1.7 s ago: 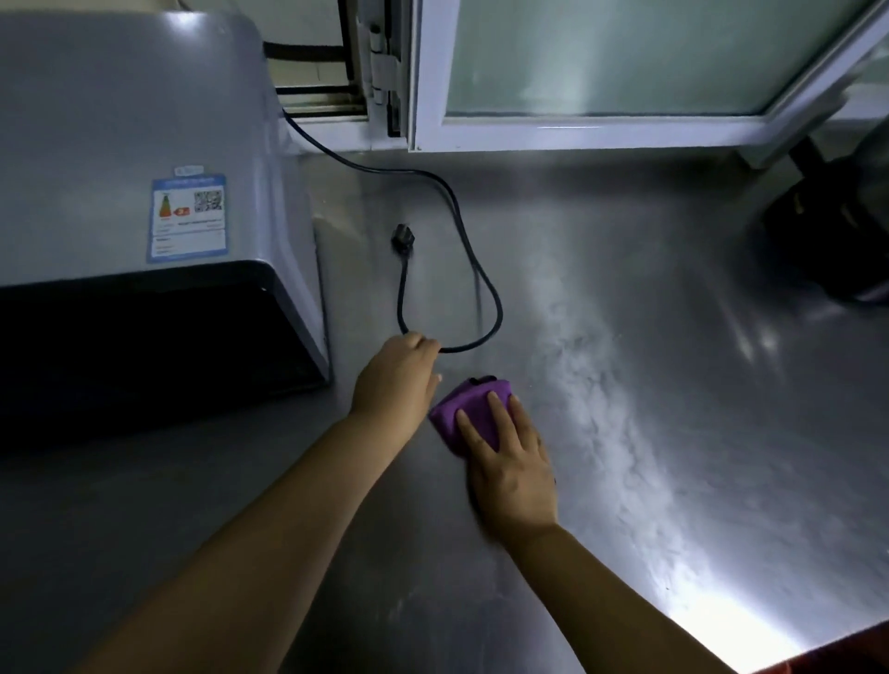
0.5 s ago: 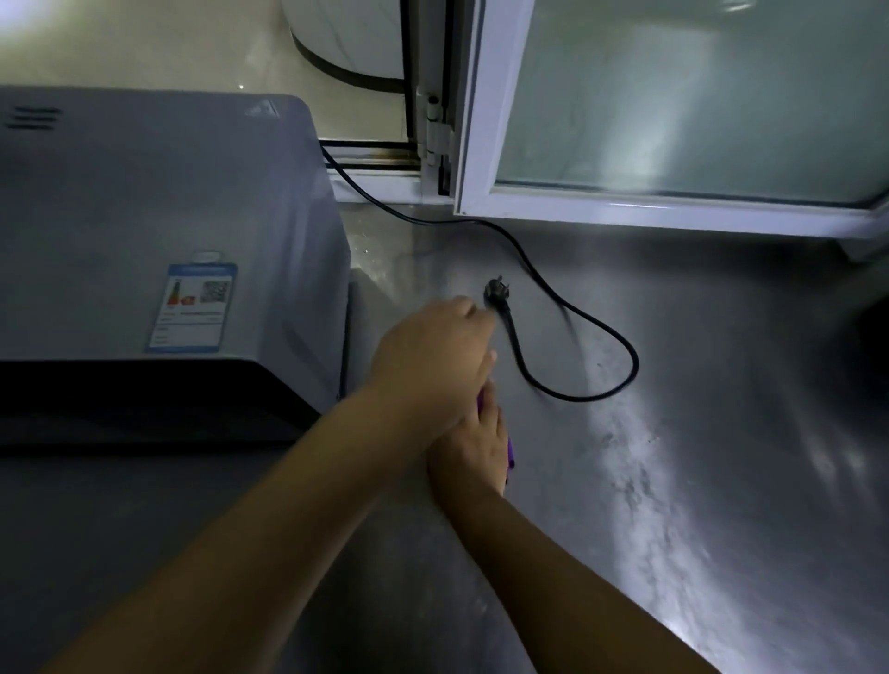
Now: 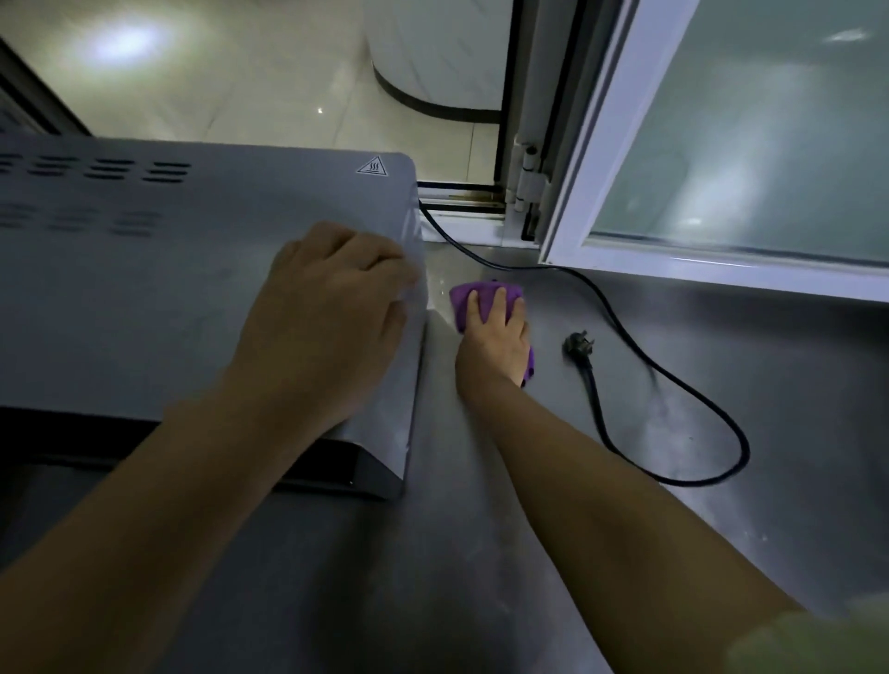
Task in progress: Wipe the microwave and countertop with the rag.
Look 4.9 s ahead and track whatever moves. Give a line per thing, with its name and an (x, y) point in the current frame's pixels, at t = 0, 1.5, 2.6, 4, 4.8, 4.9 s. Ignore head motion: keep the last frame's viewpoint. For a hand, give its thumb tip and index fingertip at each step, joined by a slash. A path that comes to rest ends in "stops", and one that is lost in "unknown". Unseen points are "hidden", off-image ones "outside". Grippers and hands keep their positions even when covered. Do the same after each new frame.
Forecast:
purple rag: (489, 311) (435, 494) (145, 534) (473, 568) outside outside
left hand: (390, 291)/(398, 279) (328, 381)/(338, 372) outside outside outside outside
right hand: (469, 344)/(477, 293) (434, 551)/(413, 497) (136, 572)/(139, 505) (485, 609)/(465, 553) outside outside

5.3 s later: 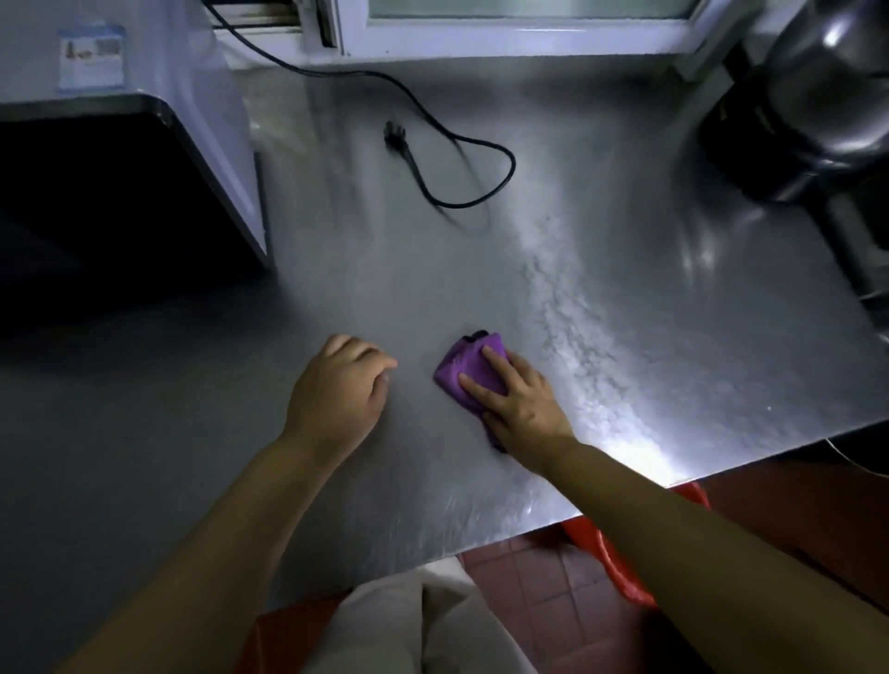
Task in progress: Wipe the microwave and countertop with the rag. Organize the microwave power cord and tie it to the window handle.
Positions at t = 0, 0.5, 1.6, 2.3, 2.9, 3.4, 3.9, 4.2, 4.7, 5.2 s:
purple rag: (475, 372) (511, 402) (667, 279) (658, 197) (683, 173) (625, 204) stops
black power cord: (456, 138) (456, 138) (456, 138) (456, 138) (456, 138) (461, 147) (436, 139) (382, 78) outside outside
left hand: (376, 374)/(386, 367) (476, 396)/(471, 353) (590, 290)/(587, 261) (595, 192)/(592, 174) (545, 205)/(547, 179) (430, 244)/(433, 213) (310, 256)/(311, 216) (314, 193)/(330, 175) outside outside
right hand: (485, 414)/(463, 379) (531, 442)/(534, 365) (662, 269)/(672, 257) (665, 180)/(674, 171) (594, 167)/(584, 167) (493, 176)/(490, 182) (429, 132)/(423, 135) outside outside outside

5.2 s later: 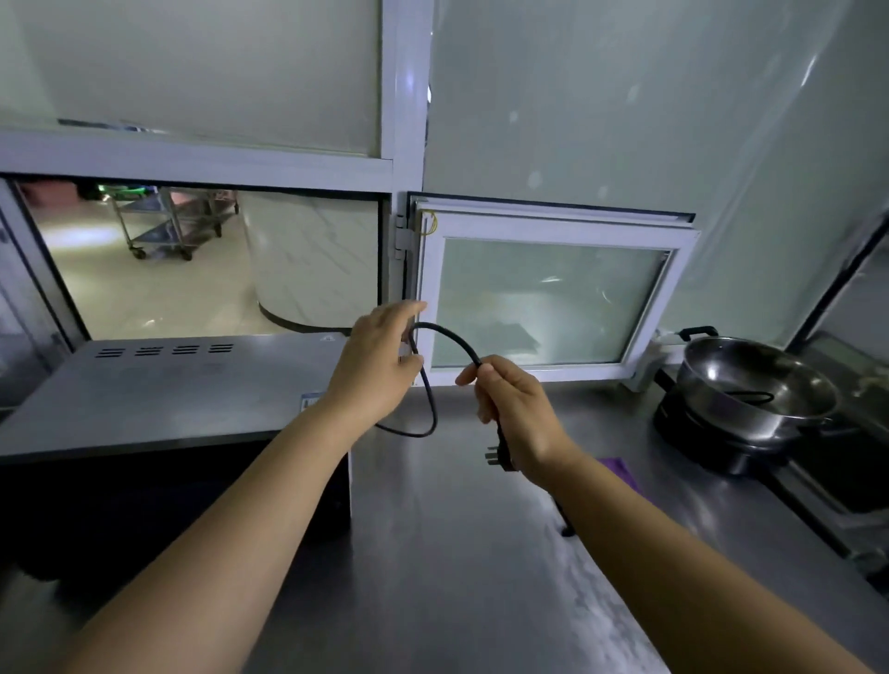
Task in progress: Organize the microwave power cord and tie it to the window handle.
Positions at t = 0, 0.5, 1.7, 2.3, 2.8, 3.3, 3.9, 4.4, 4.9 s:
black power cord: (438, 331) (490, 347) (516, 406) (514, 440) (491, 435) (528, 403) (478, 363) (470, 372) (481, 370)
left hand: (414, 355)/(421, 309) (458, 372)/(468, 363) (458, 445)/(451, 443) (426, 372)/(432, 376) (439, 371)/(430, 373) (407, 379)/(420, 377) (435, 345)/(439, 330) (446, 369)/(459, 356) (415, 377)/(423, 382)
right hand: (484, 365)/(460, 384) (557, 351)/(533, 362) (556, 353)/(537, 361) (501, 372)/(499, 381) (453, 407)/(445, 414) (499, 366)/(475, 375) (458, 331)/(450, 344) (445, 348)/(453, 356) (466, 342)/(469, 356)

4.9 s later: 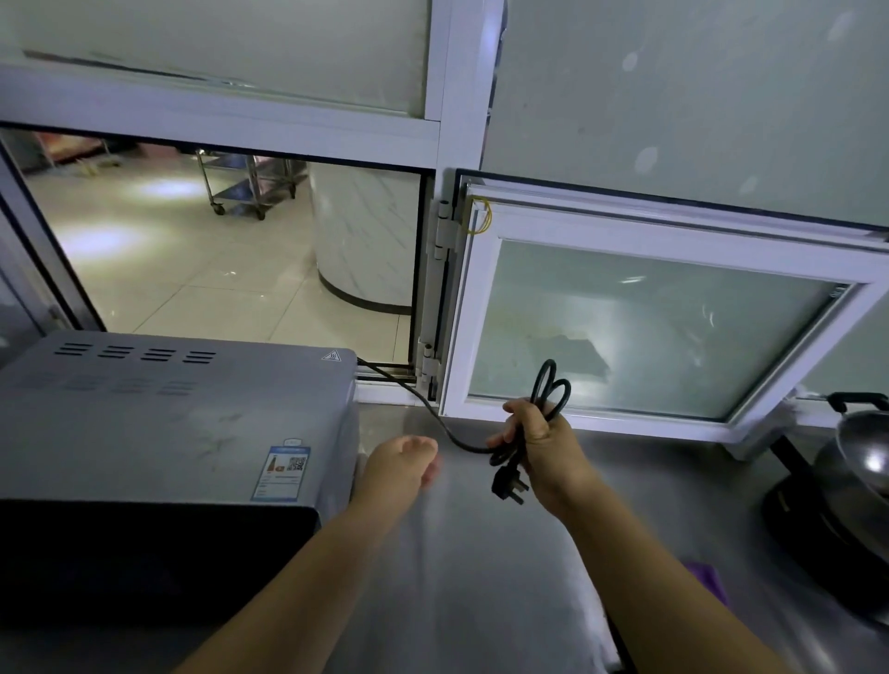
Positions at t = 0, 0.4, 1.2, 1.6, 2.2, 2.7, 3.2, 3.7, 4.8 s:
black power cord: (528, 428) (492, 440) (453, 428) (451, 435) (432, 404) (433, 381) (451, 384) (448, 370) (400, 278)
left hand: (428, 444)/(437, 454) (443, 443)/(432, 421) (438, 428)/(436, 399) (408, 385)/(451, 363) (393, 393)/(413, 381) (392, 365)/(403, 366) (418, 387)/(431, 374) (417, 378)/(425, 358) (393, 287)/(384, 287)
right hand: (507, 407)/(508, 435) (471, 413)/(470, 430) (435, 412)/(428, 424) (427, 424)/(425, 428) (412, 428)/(413, 422) (446, 400)/(451, 384) (456, 396)/(459, 390) (448, 380)/(462, 375) (476, 209)/(481, 218)

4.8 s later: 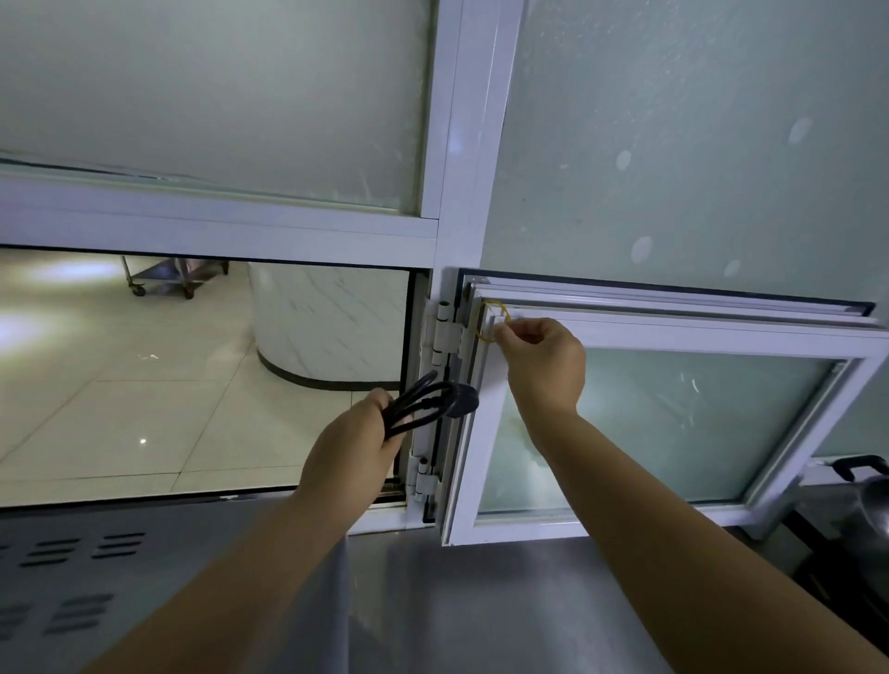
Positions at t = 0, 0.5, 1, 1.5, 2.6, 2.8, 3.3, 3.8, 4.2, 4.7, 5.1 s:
black power cord: (411, 407) (374, 386) (406, 445) (401, 448) (434, 472) (458, 485) (494, 514) (495, 515) (448, 458) (420, 447) (471, 500)
yellow rubber band: (493, 320) (458, 343) (449, 468) (448, 469) (528, 464) (502, 475) (492, 512) (490, 525) (477, 492) (473, 479) (533, 543)
left hand: (403, 419)/(393, 421) (388, 390)/(389, 411) (429, 456)/(431, 478) (428, 467)/(413, 500) (447, 497)/(442, 517) (466, 513)/(462, 523) (483, 532)/(473, 521) (491, 541)/(482, 536) (448, 487)/(447, 493) (442, 475)/(440, 483) (457, 517)/(454, 512)
right hand: (497, 318)/(505, 328) (473, 335)/(475, 347) (439, 451)/(454, 461) (475, 469)/(472, 470) (504, 484)/(502, 435) (480, 511)/(486, 451) (486, 542)/(496, 496) (492, 547)/(504, 451) (506, 542)/(514, 517) (536, 518)/(532, 462) (541, 480)/(497, 467)

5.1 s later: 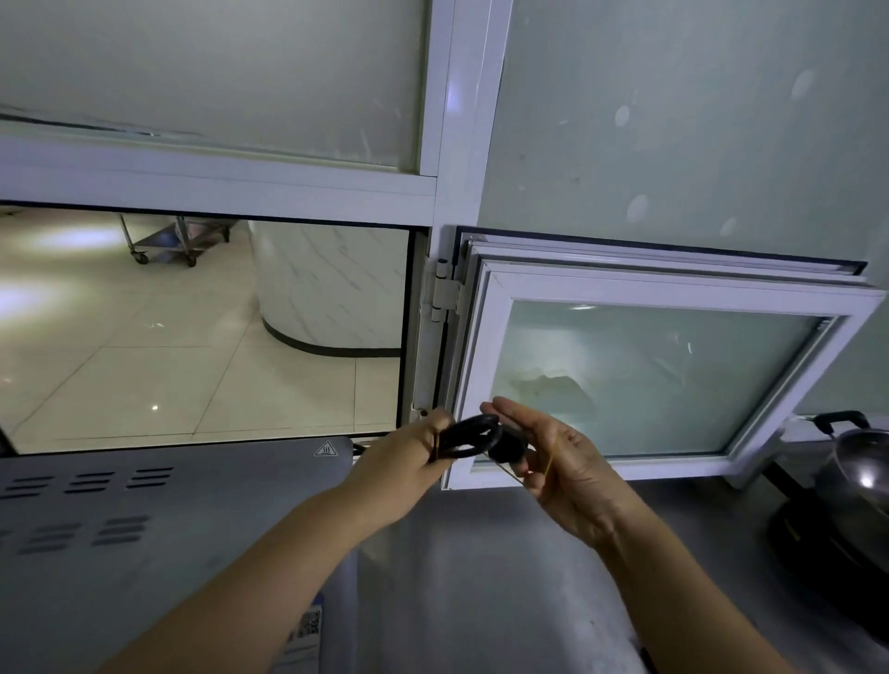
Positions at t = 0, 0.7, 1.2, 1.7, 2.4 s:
black power cord: (467, 438) (503, 504) (476, 571) (386, 594) (380, 591)
yellow rubber band: (521, 472) (498, 501) (479, 568) (387, 598) (385, 592)
left hand: (454, 453)/(451, 447) (456, 472)/(476, 462) (435, 530)/(449, 447) (365, 513)/(375, 456) (345, 527)/(363, 490)
right hand: (527, 413)/(490, 407) (510, 494)/(505, 471) (476, 577)/(494, 574) (386, 602)/(393, 618) (401, 598)/(403, 626)

